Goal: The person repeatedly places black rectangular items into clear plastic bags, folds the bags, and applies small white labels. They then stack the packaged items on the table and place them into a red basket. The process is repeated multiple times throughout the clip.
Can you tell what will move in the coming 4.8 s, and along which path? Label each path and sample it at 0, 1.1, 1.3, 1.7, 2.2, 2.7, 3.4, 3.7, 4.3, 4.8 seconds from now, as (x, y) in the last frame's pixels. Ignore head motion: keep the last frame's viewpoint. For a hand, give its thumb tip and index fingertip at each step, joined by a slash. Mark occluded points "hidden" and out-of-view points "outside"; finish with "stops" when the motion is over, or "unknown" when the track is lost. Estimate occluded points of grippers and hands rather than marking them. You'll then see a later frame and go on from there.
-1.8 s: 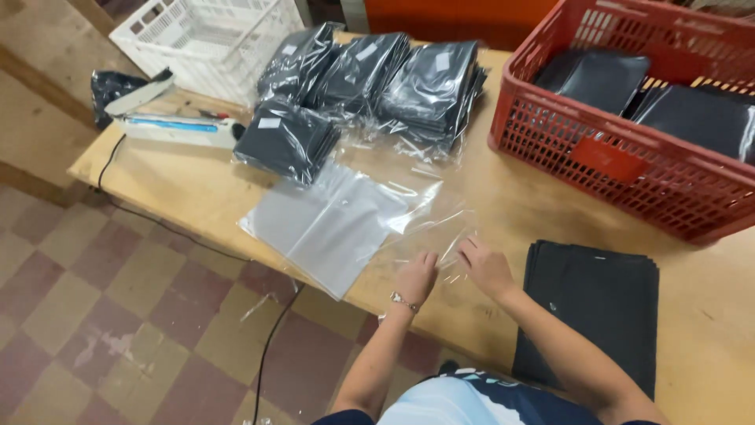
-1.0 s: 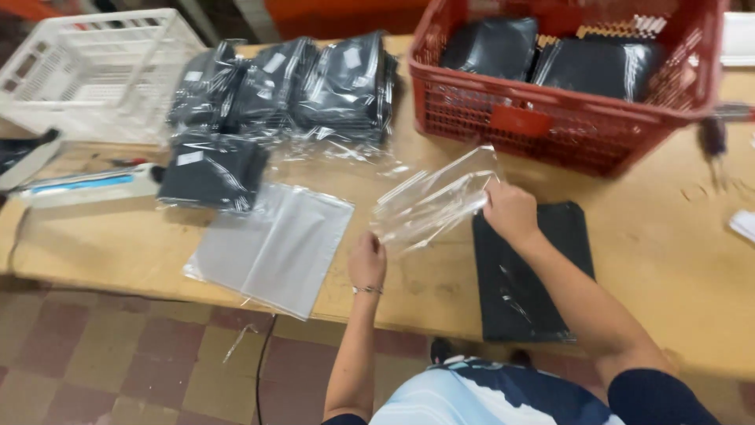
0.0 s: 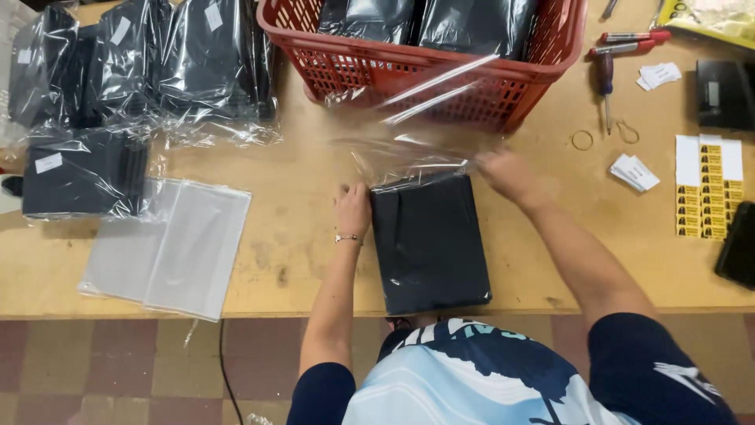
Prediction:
clear plastic bag: (419, 128) (422, 149) (422, 148) (418, 150) (427, 170) (428, 168) (432, 176) (432, 177) (429, 176) (419, 180)
left hand: (365, 195)/(365, 196) (380, 209)/(384, 208) (368, 200)/(380, 206) (387, 208)/(370, 207) (384, 229)/(375, 237) (375, 228)/(374, 228) (388, 224)/(394, 214) (384, 223)/(387, 221) (391, 228)/(395, 224) (374, 231)/(370, 235)
right hand: (472, 164)/(479, 165) (479, 194)/(479, 201) (478, 195)/(475, 195) (472, 187)/(473, 197) (473, 194)/(489, 212) (490, 192)/(494, 198) (473, 210)/(468, 218) (475, 211)/(470, 216) (476, 204)/(471, 215) (472, 206)/(481, 209)

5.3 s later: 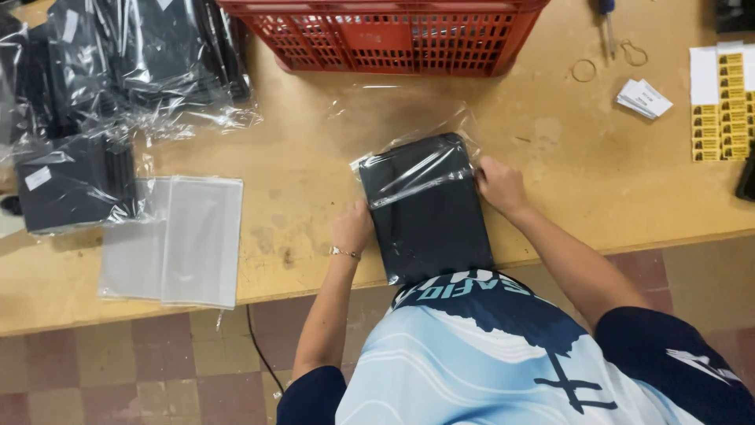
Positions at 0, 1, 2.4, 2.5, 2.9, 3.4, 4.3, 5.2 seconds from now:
clear plastic bag: (410, 144) (435, 180) (406, 178) (409, 175) (403, 176) (405, 176) (396, 176) (416, 181)
stack of black rectangular sheets: (426, 209) (440, 188) (392, 169) (392, 169) (392, 169) (392, 169) (384, 169) (402, 171)
small white label: hidden hidden (668, 89) (665, 89) (656, 89) (652, 98) (349, 171) (349, 171)
left hand: (363, 212)/(362, 213) (345, 201)/(348, 223) (460, 268)/(438, 277) (475, 259)/(448, 263) (448, 243)/(444, 247) (450, 243)/(449, 251) (474, 265)/(461, 272) (441, 265)/(431, 282)
right hand: (476, 172)/(482, 169) (498, 148)/(515, 154) (652, 105)/(679, 97) (654, 105)/(670, 101) (657, 106)/(669, 99) (659, 110)/(668, 102) (397, 168)/(392, 139) (482, 144)/(481, 139)

